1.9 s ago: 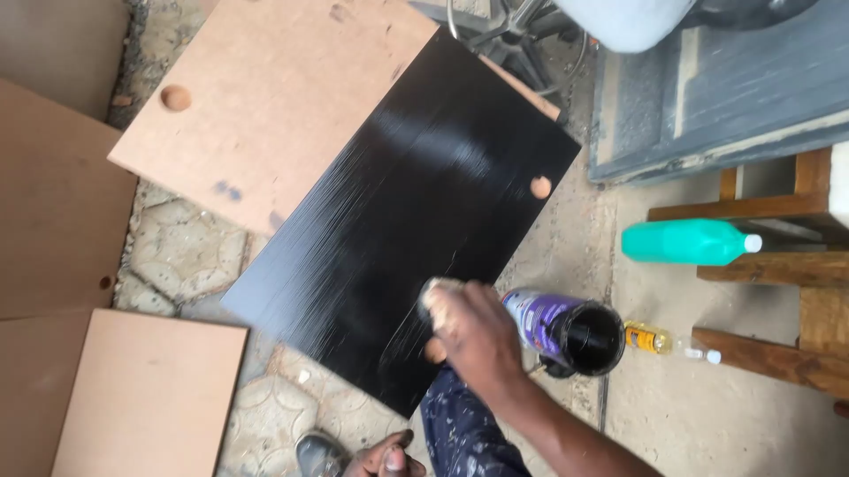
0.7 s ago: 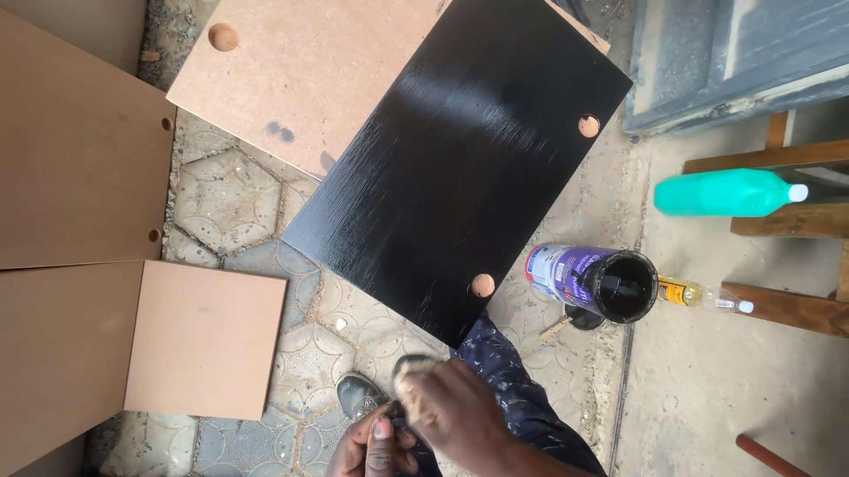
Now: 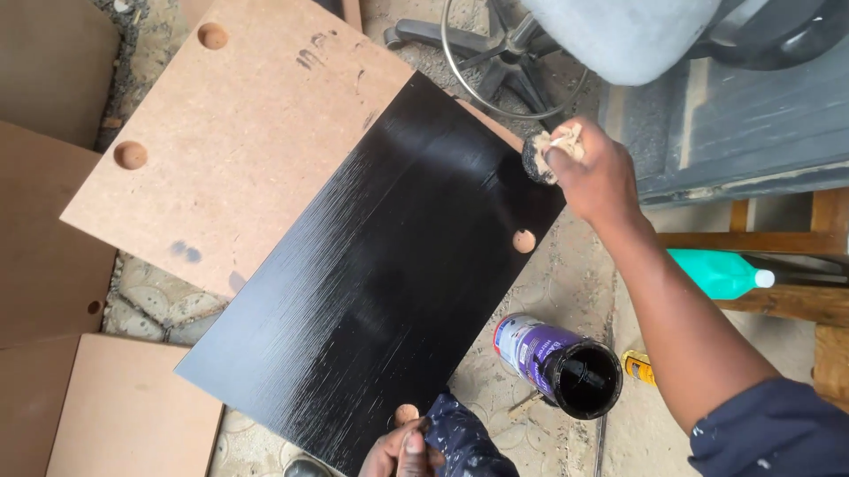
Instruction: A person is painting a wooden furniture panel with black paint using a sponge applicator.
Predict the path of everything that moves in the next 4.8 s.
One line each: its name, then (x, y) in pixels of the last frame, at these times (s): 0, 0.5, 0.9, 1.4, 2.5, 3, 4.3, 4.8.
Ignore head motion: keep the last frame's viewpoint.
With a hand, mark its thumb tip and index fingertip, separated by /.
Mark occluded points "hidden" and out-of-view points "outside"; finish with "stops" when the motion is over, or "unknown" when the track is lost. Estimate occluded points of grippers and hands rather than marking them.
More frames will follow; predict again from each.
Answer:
sponge paint applicator: (548, 152) (411, 334) (435, 287) (534, 128) (566, 391) (567, 344) (546, 360) (548, 365)
left hand: (416, 438)/(435, 432) (379, 430)/(389, 412) (397, 451)/(405, 434) (427, 415)/(439, 412) unknown
right hand: (553, 159)/(559, 144) (416, 348)/(421, 337) (447, 315)/(439, 276) (539, 134)/(550, 114) (557, 404)/(568, 385) (565, 349)/(572, 334) (556, 354)/(551, 354) (549, 351)/(557, 362)

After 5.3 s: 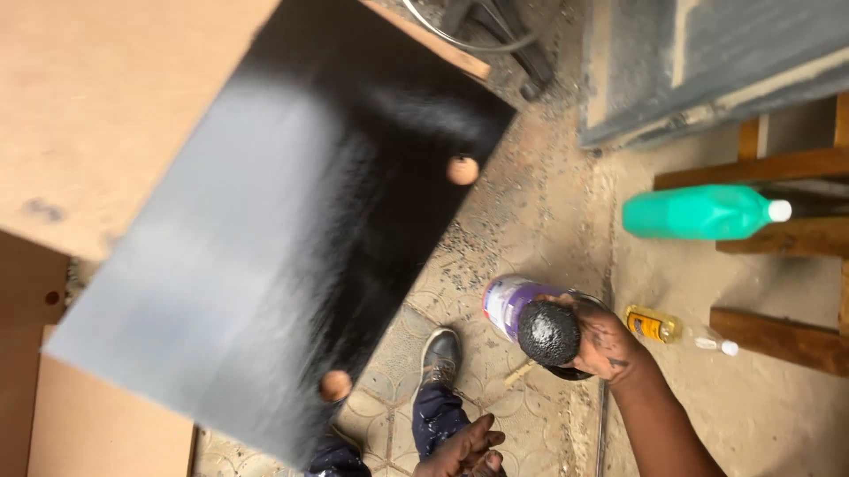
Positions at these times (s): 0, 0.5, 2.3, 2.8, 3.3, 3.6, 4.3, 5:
sponge paint applicator: (548, 333) (288, 314) (306, 138) (125, 426) (294, 182) (327, 115) (127, 400) (286, 98)
left hand: (492, 455)/(487, 421) outside/(334, 447) unknown
right hand: (568, 302)/(544, 305) (300, 317)/(309, 284) (296, 146)/(301, 124) (142, 449)/(114, 416) (314, 210)/(288, 170) (327, 128)/(325, 110) (139, 432)/(110, 403) (289, 112)/(282, 92)

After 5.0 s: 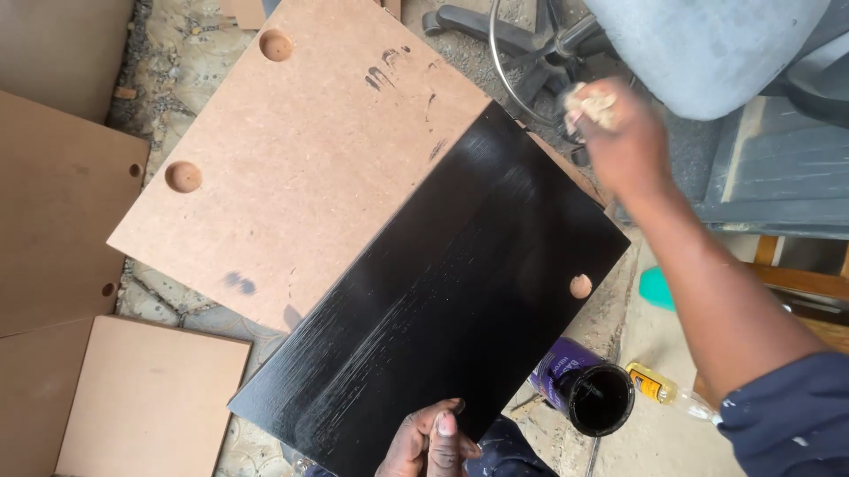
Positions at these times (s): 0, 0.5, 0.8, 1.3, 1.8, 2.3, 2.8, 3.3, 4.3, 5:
sponge paint applicator: (584, 109) (433, 298) (384, 353) (552, 144) (472, 217) (311, 382) (502, 124) (511, 48) (688, 169) (564, 409)
left hand: (445, 414)/(453, 408) (412, 447)/(422, 436) outside/(402, 462) (470, 414)/(474, 402) (435, 444)/(444, 427) outside (503, 351)/(510, 350) (579, 268)/(580, 277) (587, 340)/(582, 344) outside
right hand: (580, 122)/(581, 103) (431, 316)/(441, 290) (404, 384)/(381, 354) (565, 167)/(554, 136) (467, 233)/(481, 207) (338, 413)/(302, 387) (522, 132)/(504, 112) (516, 31)/(501, 37) (711, 165)/(692, 165) (571, 412)/(563, 404)

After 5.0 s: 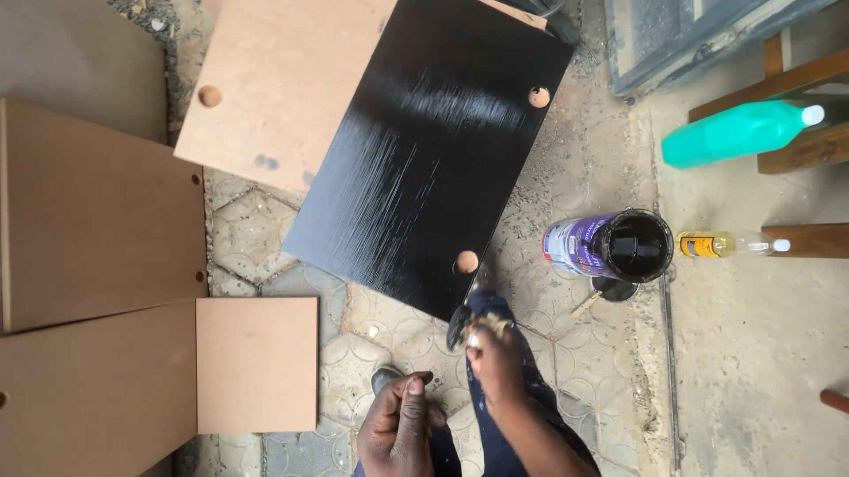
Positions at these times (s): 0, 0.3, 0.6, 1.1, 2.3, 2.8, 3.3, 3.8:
sponge paint applicator: (470, 329) (432, 405) (389, 386) (220, 331) outside outside outside outside
left hand: (415, 388)/(429, 381) (383, 463)/(397, 453) outside outside unknown
right hand: (474, 329)/(469, 325) (446, 411)/(443, 402) (399, 392)/(389, 380) (246, 327)/(234, 322) outside outside outside outside

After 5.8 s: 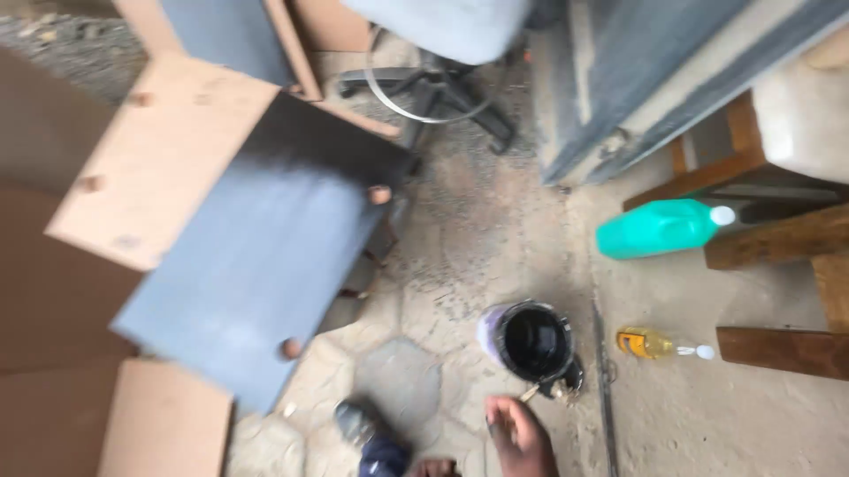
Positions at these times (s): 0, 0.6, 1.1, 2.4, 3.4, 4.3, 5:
black painted panel with two hinge holes: (265, 249) (265, 249) (265, 249) (263, 272) (265, 274) (257, 274) (242, 263)
left hand: (439, 462)/(449, 470) (48, 473)/(96, 476) (35, 371)/(97, 376) (72, 325)/(113, 351) (90, 274)/(100, 322) (85, 280)/(86, 326) (20, 362)/(73, 356)
right hand: (491, 420)/(486, 411) (341, 320)/(347, 315) (443, 190)/(461, 194) (407, 165)/(424, 193) (412, 175)/(432, 193) (406, 175)/(421, 192) (405, 162)/(421, 182)

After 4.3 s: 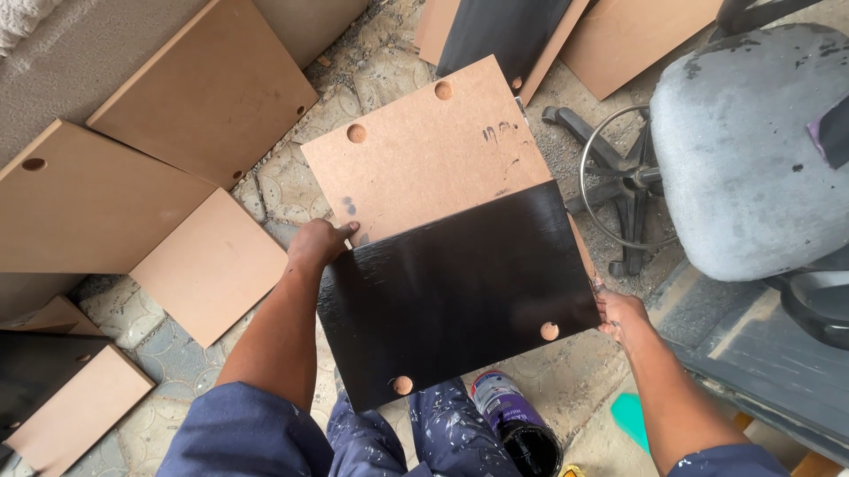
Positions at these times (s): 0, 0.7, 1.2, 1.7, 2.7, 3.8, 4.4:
black painted panel with two hinge holes: (458, 293) (465, 292) (404, 304) (224, 354) (173, 296) (196, 269) (194, 272)
left hand: (362, 225)/(332, 244) (287, 247)/(316, 263) (189, 289)/(229, 302) outside/(16, 415) outside/(17, 350) (58, 347)/(77, 329) (68, 339)/(81, 331)
right hand: (594, 281)/(591, 298) (613, 293)/(605, 306) (574, 294)/(574, 298) (404, 279)/(412, 271) (313, 234)/(317, 231) (304, 207)/(303, 208) (301, 209)/(298, 206)

